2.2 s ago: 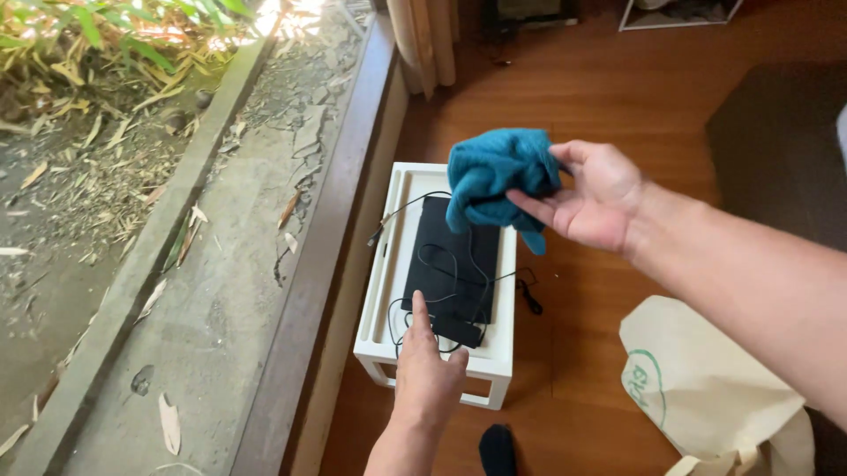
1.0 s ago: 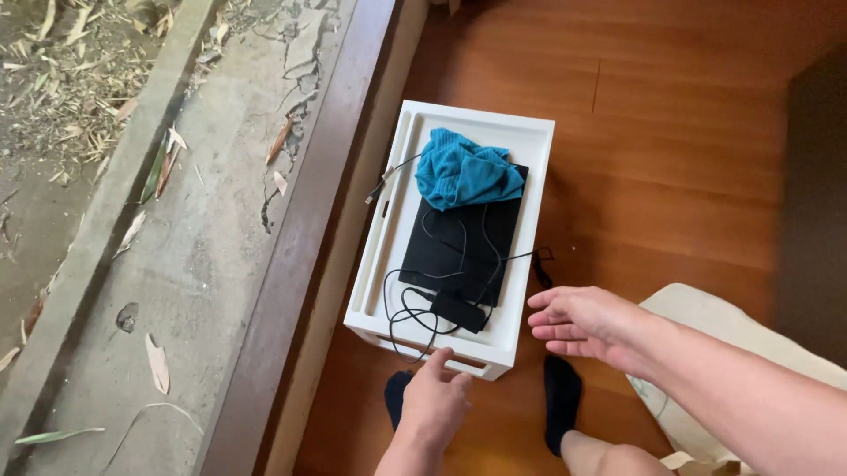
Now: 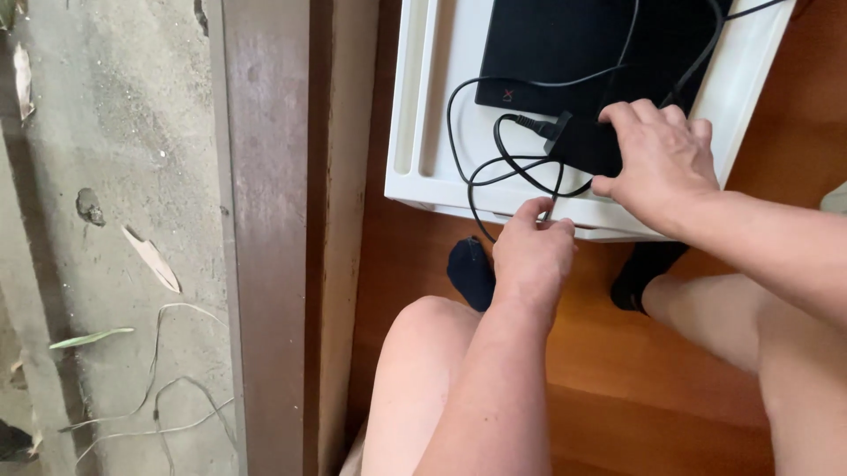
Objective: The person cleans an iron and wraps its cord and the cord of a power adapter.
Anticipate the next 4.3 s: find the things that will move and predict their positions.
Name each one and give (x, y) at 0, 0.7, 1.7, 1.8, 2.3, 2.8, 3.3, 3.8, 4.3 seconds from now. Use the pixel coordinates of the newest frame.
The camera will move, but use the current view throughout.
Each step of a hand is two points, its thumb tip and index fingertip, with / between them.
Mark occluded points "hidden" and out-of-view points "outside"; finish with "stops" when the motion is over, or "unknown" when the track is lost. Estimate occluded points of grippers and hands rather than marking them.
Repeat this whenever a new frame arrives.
black power adapter with cord: (592, 145) outside hidden hidden hidden hidden hidden hidden hidden

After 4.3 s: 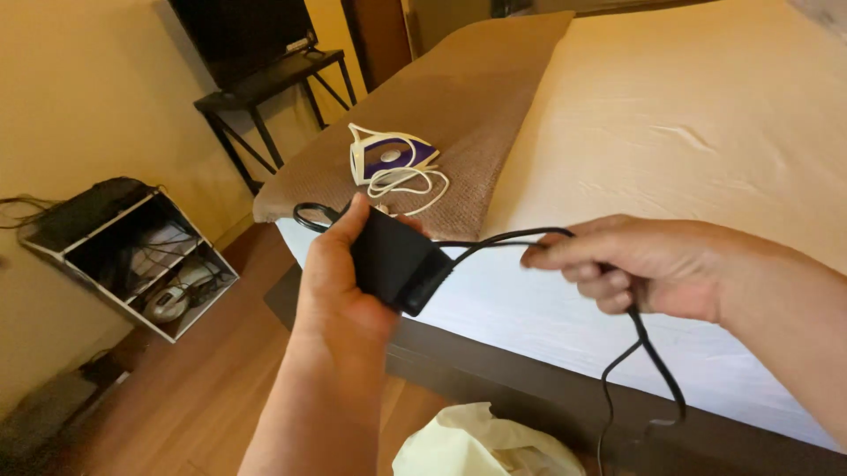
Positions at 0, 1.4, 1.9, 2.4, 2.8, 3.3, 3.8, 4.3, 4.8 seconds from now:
black power adapter with cord: (394, 259) (251, 155) (273, 129) (285, 138) (294, 154) (274, 147) (318, 151) (288, 147) (260, 135)
left hand: (358, 199)/(377, 206) (226, 109)/(246, 126) (286, 102)/(295, 117) (309, 130)/(317, 139) (299, 160)/(308, 152) (284, 157)/(280, 164) (326, 152)/(322, 158) (302, 166)/(302, 177) (270, 177)/(296, 171)
right hand: (548, 243)/(556, 254) (307, 134)/(299, 152) (280, 141)/(269, 161) (263, 158)/(257, 169) (277, 170)/(283, 176) (260, 158)/(278, 159) (319, 262)/(330, 272) (298, 175)/(317, 177) (270, 64)/(270, 74)

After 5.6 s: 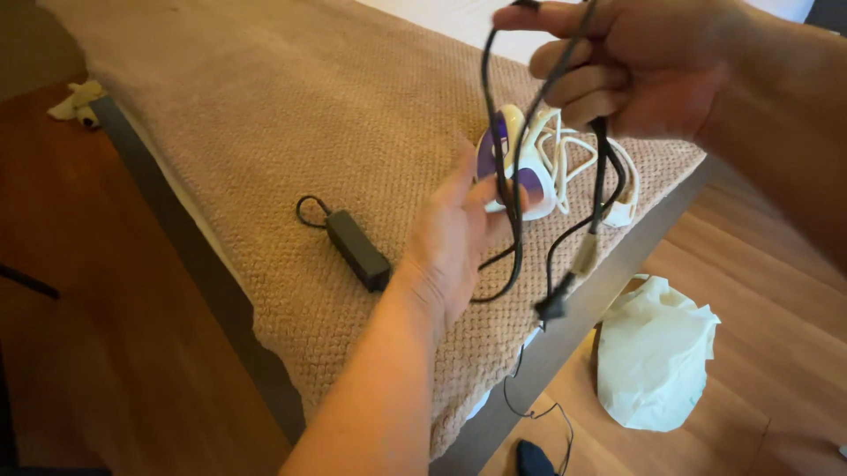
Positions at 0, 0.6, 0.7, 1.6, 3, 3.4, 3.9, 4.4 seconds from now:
black power adapter with cord: (359, 250) (390, 231) (392, 226) (344, 248) (408, 240) (400, 234) (340, 236) (388, 240)
left hand: (477, 152)/(531, 178) (353, 176)/(378, 187) (353, 177)/(388, 182) (332, 142)/(319, 161) (451, 190)/(454, 204) (440, 171)/(441, 196) (311, 137)/(331, 174) (424, 180)/(429, 197)
right hand: (554, 15)/(512, 29) (510, 134)/(482, 153) (468, 167)/(441, 171) (496, 265)/(498, 261) (459, 105)/(444, 131) (437, 100)/(413, 125) (467, 319)/(451, 325) (447, 195)/(429, 204)

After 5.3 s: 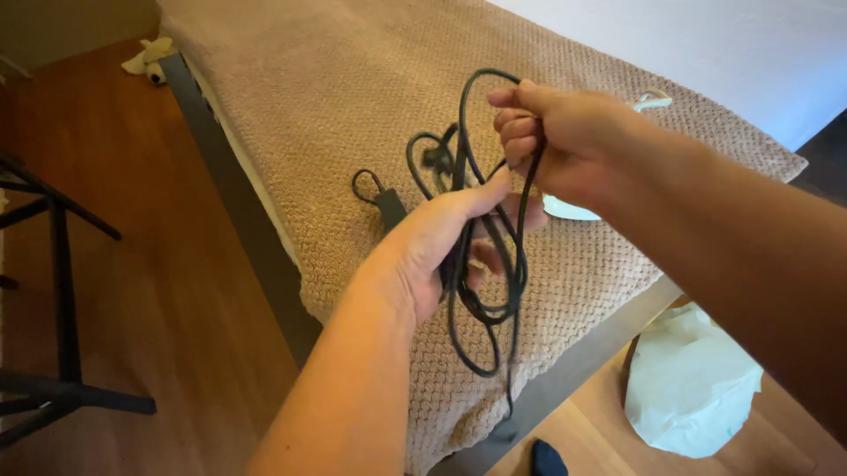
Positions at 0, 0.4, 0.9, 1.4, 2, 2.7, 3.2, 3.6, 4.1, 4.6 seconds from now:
black power adapter with cord: (463, 238) (409, 202) (368, 209) (457, 218) (454, 216) (433, 202) (437, 196) (448, 197) (439, 175) (445, 187)
left hand: (515, 184)/(529, 212) (427, 126)/(448, 154) (303, 114)/(315, 136) (509, 155)/(495, 183) (490, 147)/(503, 165) (445, 135)/(443, 132) (457, 149)/(455, 144) (465, 153)/(468, 151) (431, 133)/(462, 148) (445, 119)/(458, 143)
right hand: (523, 83)/(504, 99) (520, 107)/(494, 119) (580, 260)/(587, 290) (504, 126)/(489, 137) (523, 113)/(493, 109) (498, 166)/(474, 160) (480, 189)/(470, 182) (501, 152)/(499, 184) (447, 190)/(440, 209) (448, 222)/(442, 224)

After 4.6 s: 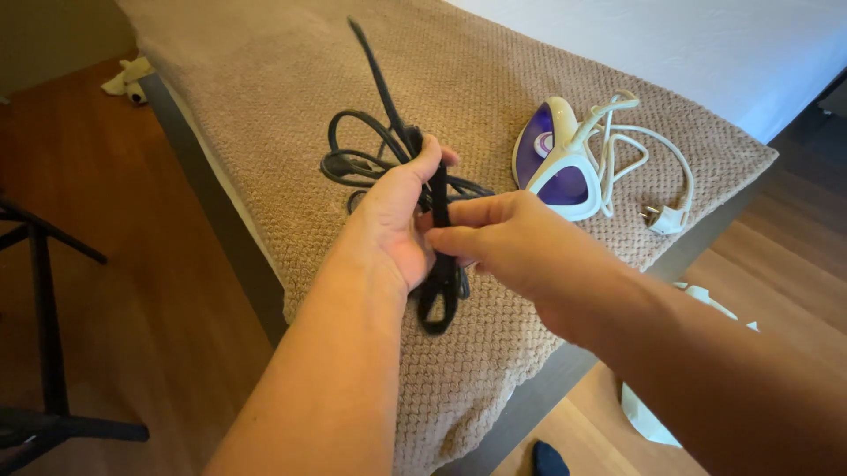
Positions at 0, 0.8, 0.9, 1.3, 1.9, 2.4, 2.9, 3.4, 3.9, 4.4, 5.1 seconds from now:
black power adapter with cord: (430, 205) (428, 202) (423, 200) (426, 209) (432, 218) (442, 197) (438, 200) (409, 229) (361, 257) (366, 275) (371, 303)
left hand: (428, 139)/(442, 162) (448, 149)/(448, 167) (430, 143)/(435, 159) (423, 159)/(420, 169) (422, 165)/(428, 172) (441, 127)/(455, 154) (430, 133)/(457, 139) (423, 158)/(445, 152) (360, 185)/(370, 155) (356, 222)/(345, 190) (333, 266)/(343, 269)
right hand: (434, 239)/(429, 241) (435, 262)/(445, 253) (443, 259)/(451, 245) (459, 257)/(471, 244) (520, 278)/(509, 288) (487, 181)/(464, 197) (481, 195)/(467, 215) (459, 203)/(449, 169) (417, 226)/(407, 233) (422, 292)/(428, 286) (407, 278)/(414, 278)

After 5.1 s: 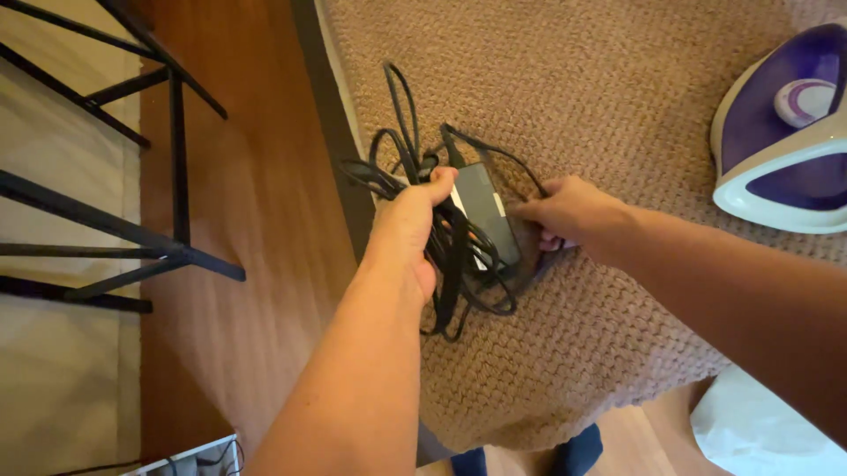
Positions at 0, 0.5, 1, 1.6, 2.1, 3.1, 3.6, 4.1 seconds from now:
black power adapter with cord: (470, 222) (488, 215) (509, 183) (535, 153) (505, 138) (519, 193) (518, 181) (522, 166)
left hand: (447, 171)/(454, 177) (488, 123)/(512, 147) (510, 108)/(532, 121) (483, 101)/(504, 112) (507, 92)/(540, 104) (511, 106)/(525, 131) (508, 103)/(515, 113) (518, 122)/(522, 120)
right hand: (514, 207)/(518, 208) (557, 113)/(526, 137) (573, 173)/(569, 191) (591, 227)/(561, 236) (660, 108)/(624, 140) (592, 210)/(563, 211) (582, 200)/(571, 231) (646, 86)/(637, 113)

